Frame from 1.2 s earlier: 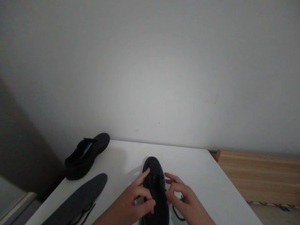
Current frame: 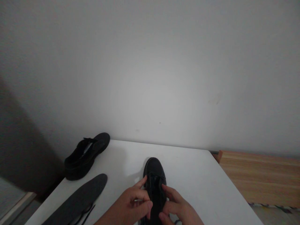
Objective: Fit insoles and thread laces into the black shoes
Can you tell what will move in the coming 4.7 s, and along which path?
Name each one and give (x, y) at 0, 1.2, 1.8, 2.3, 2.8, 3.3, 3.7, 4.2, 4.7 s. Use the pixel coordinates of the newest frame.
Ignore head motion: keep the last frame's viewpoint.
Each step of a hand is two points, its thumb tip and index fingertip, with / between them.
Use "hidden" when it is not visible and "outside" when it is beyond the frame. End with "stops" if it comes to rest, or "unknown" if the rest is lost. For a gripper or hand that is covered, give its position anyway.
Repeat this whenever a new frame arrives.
black shoelace: (157, 187) (159, 172) (158, 168) (156, 175) stops
left hand: (155, 204)/(149, 219) (161, 169)/(158, 187) (157, 161)/(160, 173) (123, 153)/(123, 147) (129, 162)/(132, 160) (141, 178)/(143, 182) (145, 179)/(148, 182) (146, 179)/(150, 183) (146, 181)/(151, 182)
right hand: (160, 215)/(157, 221) (167, 165)/(161, 184) (162, 160)/(160, 164) (193, 162)/(188, 163) (174, 182)/(172, 184) (175, 184)/(175, 187) (175, 185)/(173, 187) (171, 186)/(169, 189) (169, 184)/(164, 183)

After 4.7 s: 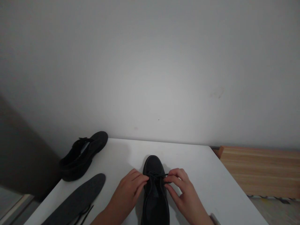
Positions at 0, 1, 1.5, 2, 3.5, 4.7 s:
black leather shoe: (155, 193) (154, 195) (157, 194) (154, 203) (151, 201) (152, 203)
black shoelace: (156, 177) (156, 178) (158, 189) (160, 191) (152, 187) (152, 192)
left hand: (144, 181)/(150, 181) (146, 186)/(153, 185) (151, 181)/(156, 187) (143, 183)/(150, 187) (147, 191)/(148, 190) (144, 205)/(146, 217)
right hand: (168, 184)/(163, 183) (159, 188)/(152, 192) unknown

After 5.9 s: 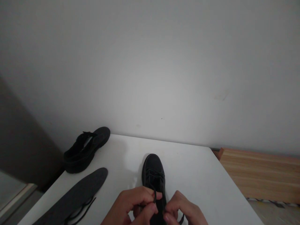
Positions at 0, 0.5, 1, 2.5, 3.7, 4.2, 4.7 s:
black shoelace: (157, 193) (161, 210) (159, 197) (155, 178) (155, 179) (157, 181) (158, 179)

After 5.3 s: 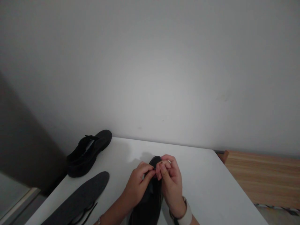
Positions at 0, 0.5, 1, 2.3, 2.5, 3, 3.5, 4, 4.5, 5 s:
black shoelace: (156, 171) (159, 168) (160, 171) (160, 175) stops
left hand: (155, 170)/(157, 179) (157, 166)/(159, 164) (164, 179)/(166, 183) (160, 179)/(156, 180) (158, 178)/(154, 180) (156, 178)/(160, 183) (157, 175)/(160, 178) (157, 176)/(156, 179) (160, 178)/(156, 180) (160, 181)/(160, 174)
right hand: (161, 163)/(160, 160) (167, 162)/(165, 162) (164, 166)/(158, 163) (162, 184)/(160, 187) (160, 186)/(159, 190) (165, 177)/(159, 167) (164, 173)/(161, 175) (171, 170)/(170, 174) (168, 169)/(168, 176) (169, 179)/(168, 183)

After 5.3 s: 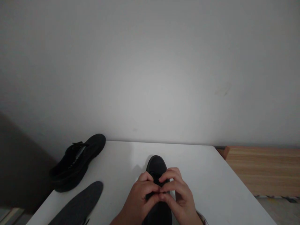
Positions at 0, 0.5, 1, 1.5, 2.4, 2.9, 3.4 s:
left hand: (165, 195)/(165, 197) (157, 186)/(159, 192) (157, 193)/(158, 194) (153, 189)/(158, 194) (153, 187)/(159, 191) (155, 189)/(156, 197) (160, 198)/(155, 204)
right hand: (161, 193)/(160, 195) (163, 188)/(162, 194) (165, 191)/(165, 197) (163, 185)/(160, 187) (160, 183)/(158, 187) (167, 188)/(164, 187) (168, 188)/(166, 186)

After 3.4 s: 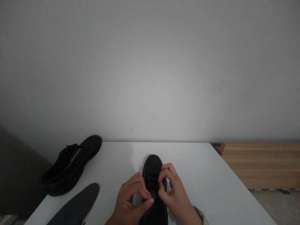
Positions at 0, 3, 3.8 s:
black shoelace: (154, 186) (214, 158) (214, 158)
black leather shoe: (72, 166) hidden (146, 203)
right hand: (163, 186)/(161, 184) (165, 166)/(162, 168) (165, 166)/(161, 168)

